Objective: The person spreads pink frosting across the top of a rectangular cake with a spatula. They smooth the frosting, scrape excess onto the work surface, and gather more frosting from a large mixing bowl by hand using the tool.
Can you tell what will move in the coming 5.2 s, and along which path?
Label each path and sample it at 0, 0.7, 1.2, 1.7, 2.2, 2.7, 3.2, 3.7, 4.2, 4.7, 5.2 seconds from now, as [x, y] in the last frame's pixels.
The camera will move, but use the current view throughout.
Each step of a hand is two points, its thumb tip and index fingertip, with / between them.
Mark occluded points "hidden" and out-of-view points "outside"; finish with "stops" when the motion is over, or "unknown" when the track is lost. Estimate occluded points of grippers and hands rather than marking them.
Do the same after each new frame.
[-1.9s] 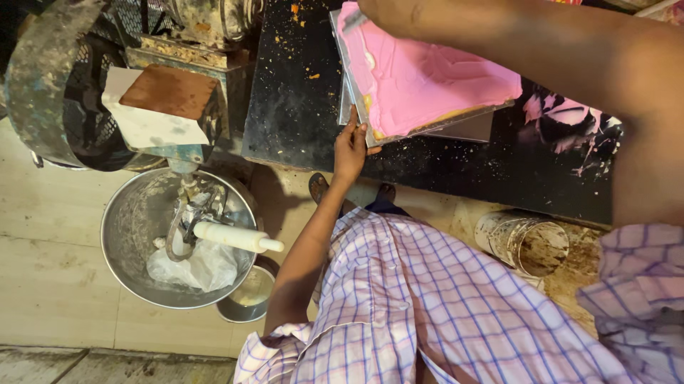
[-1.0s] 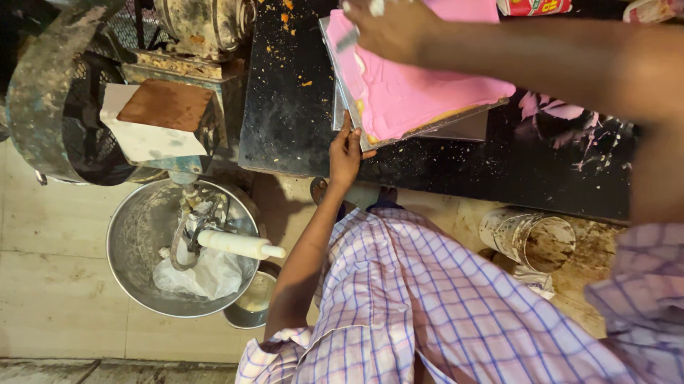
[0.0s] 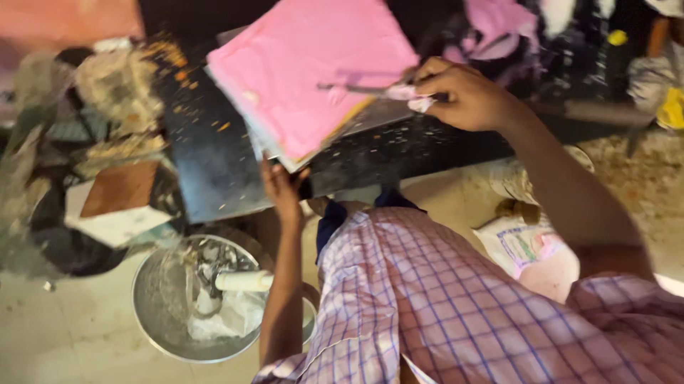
pink frosted rectangular cake on board: [312, 73] [304, 79] [291, 102] [300, 96] [290, 99] [282, 107] [293, 89] [272, 111] [298, 110] [288, 106] [285, 116]
long metal spatula: [454, 98] [560, 111] [527, 131] [298, 127] [287, 127] [387, 126] [475, 125] [516, 113] [404, 102] [295, 142] [261, 148]
left hand: [277, 168]/[264, 154] [286, 191]/[295, 184] [278, 206]/[273, 193] [281, 193]/[278, 180] [277, 191]/[274, 176] [280, 189]/[278, 174] [281, 189]/[282, 178] [273, 218]/[272, 208] [274, 208]/[275, 197] [269, 199]/[271, 188] [268, 199]/[270, 187]
right hand: [425, 110]/[409, 94] [556, 105]/[555, 93] [502, 132]/[494, 132] [291, 181]/[301, 154] [294, 171]/[288, 160] [234, 152]/[226, 145] [454, 121]/[447, 113] [500, 107]/[497, 99] [365, 152]/[340, 153] [292, 187]/[285, 179] [252, 165]/[241, 160]

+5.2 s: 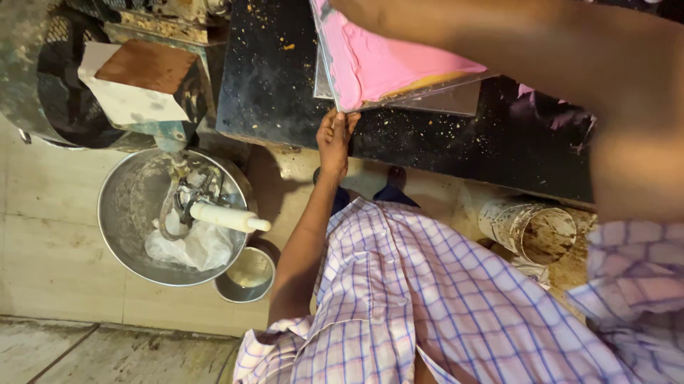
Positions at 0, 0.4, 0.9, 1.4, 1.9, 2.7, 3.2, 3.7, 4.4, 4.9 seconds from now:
pink frosted rectangular cake on board: [401, 37] [406, 45] [406, 38] [389, 39] [408, 34] [428, 38] [465, 49] [440, 63] [471, 80] [473, 79]
long metal spatula: [392, 44] [363, 36] [397, 55] [558, 41] [668, 132] [662, 237] [646, 187] [662, 167] [602, 68] hidden
left hand: [340, 115]/[345, 106] [341, 122]/[345, 113] [330, 131]/[334, 119] [323, 125]/[332, 120] [324, 108]/[341, 98] [332, 30]/[344, 49] [428, 156]/[419, 145] [429, 153]/[428, 141] [426, 142]/[432, 140] [416, 128]/[421, 127]
right hand: [375, 56]/[365, 47] [389, 69]/[369, 73] [389, 107]/[392, 92] [534, 77]/[527, 61] [638, 124]/[639, 106] [650, 206]/[655, 200] [647, 179]/[654, 167] [646, 157]/[647, 140] [590, 79]/[555, 70] [463, 92]/[436, 87]

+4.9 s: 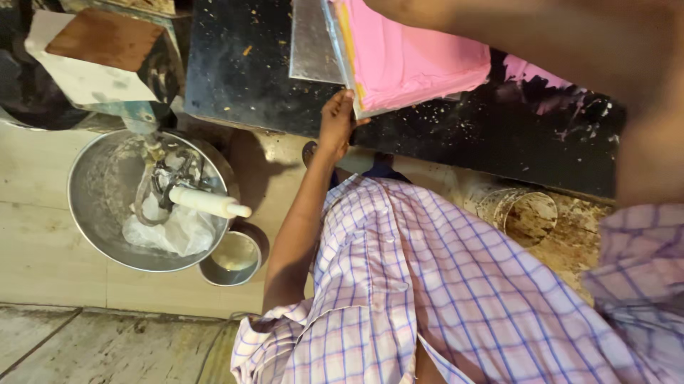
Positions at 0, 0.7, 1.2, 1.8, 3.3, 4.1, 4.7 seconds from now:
pink frosted rectangular cake on board: [408, 41] [402, 32] [408, 22] [384, 18] [405, 46] [407, 22] [396, 45]
long metal spatula: hidden hidden [557, 116] [589, 156] [365, 10] [615, 121] [567, 109]
left hand: [350, 93]/[359, 93] [348, 95]/[358, 98] [367, 117]/[359, 107] [340, 121]/[346, 118] [356, 118]/[362, 110] [359, 132]/[364, 123] [335, 122]/[339, 117]
right hand: [364, 46]/[341, 42] [348, 29]/[337, 21] [512, 112]/[499, 102] [572, 137]/[570, 126] [383, 58]/[378, 47] [610, 117]/[618, 106] [515, 114]/[497, 99]

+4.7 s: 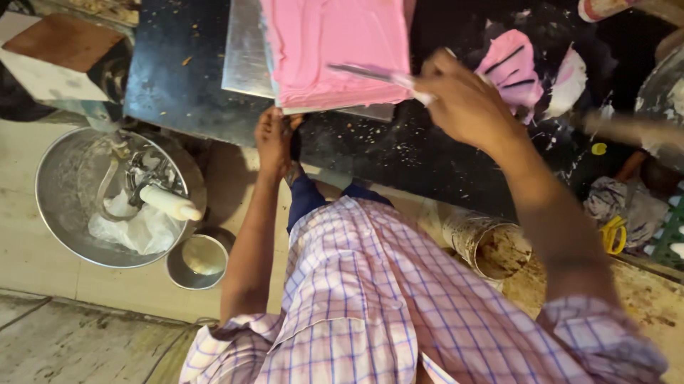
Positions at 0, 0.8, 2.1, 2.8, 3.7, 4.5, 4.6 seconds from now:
pink frosted rectangular cake on board: [337, 37] [333, 35] [346, 11] [343, 49] [344, 55] [338, 43] [335, 41]
long metal spatula: [481, 101] [329, 19] [526, 155] [521, 166] hidden [286, 19] [330, 31]
left hand: [276, 111]/[283, 106] [289, 107]/[296, 101] [291, 117]/[296, 114] [279, 122]/[281, 113] [295, 119]/[300, 109] [290, 119]/[295, 109] [288, 120]/[292, 110]
right hand: [434, 106]/[416, 90] [307, 75]/[318, 69] [519, 139]/[524, 130] [477, 144]/[466, 135] unknown

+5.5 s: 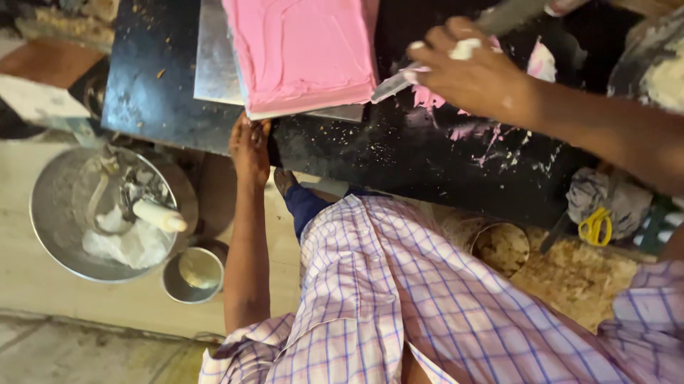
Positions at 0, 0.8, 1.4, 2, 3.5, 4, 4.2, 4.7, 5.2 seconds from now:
pink frosted rectangular cake on board: [301, 37] outside [319, 37] [287, 42] [411, 17] stops
long metal spatula: [481, 30] [446, 229] [481, 204] [492, 203] [508, 196] [495, 222] [492, 222] [517, 179] [432, 195]
left hand: [246, 121]/[250, 112] [257, 97]/[279, 93] [240, 107]/[256, 103] [246, 108]/[252, 113] [439, 140]/[447, 115] [380, 157]/[396, 142] stops
right hand: [438, 81]/[426, 73] [444, 210]/[447, 202] [479, 181]/[486, 177] [488, 185]/[495, 178] [503, 186]/[510, 178] [489, 224]/[504, 208] [490, 213]/[494, 199] [512, 173]/[513, 166] [427, 176]/[432, 158]

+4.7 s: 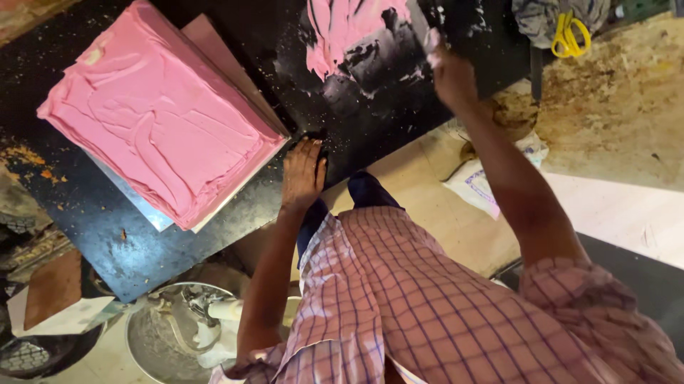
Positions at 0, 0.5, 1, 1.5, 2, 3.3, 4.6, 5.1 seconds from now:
pink frosted rectangular cake on board: [160, 117] [160, 117] [160, 117] [160, 117] [160, 117] [160, 117] [160, 117] [120, 247]
long metal spatula: [441, 62] [387, 145] [417, 72] [383, 81] [416, 87] [303, 100] [403, 88] [213, 164]
left hand: [323, 160]/[317, 140] [322, 161]/[314, 139] [327, 160]/[325, 145] [336, 160]/[327, 155] [343, 156]/[336, 147] [307, 186]/[309, 185] [191, 264]/[195, 252] [191, 232]/[192, 218]
right hand: [433, 62]/[428, 55] [369, 136]/[360, 117] [406, 70]/[395, 36] [368, 73]/[361, 57] [409, 90]/[396, 67] outside [386, 84]/[376, 72] [208, 211]/[188, 219]

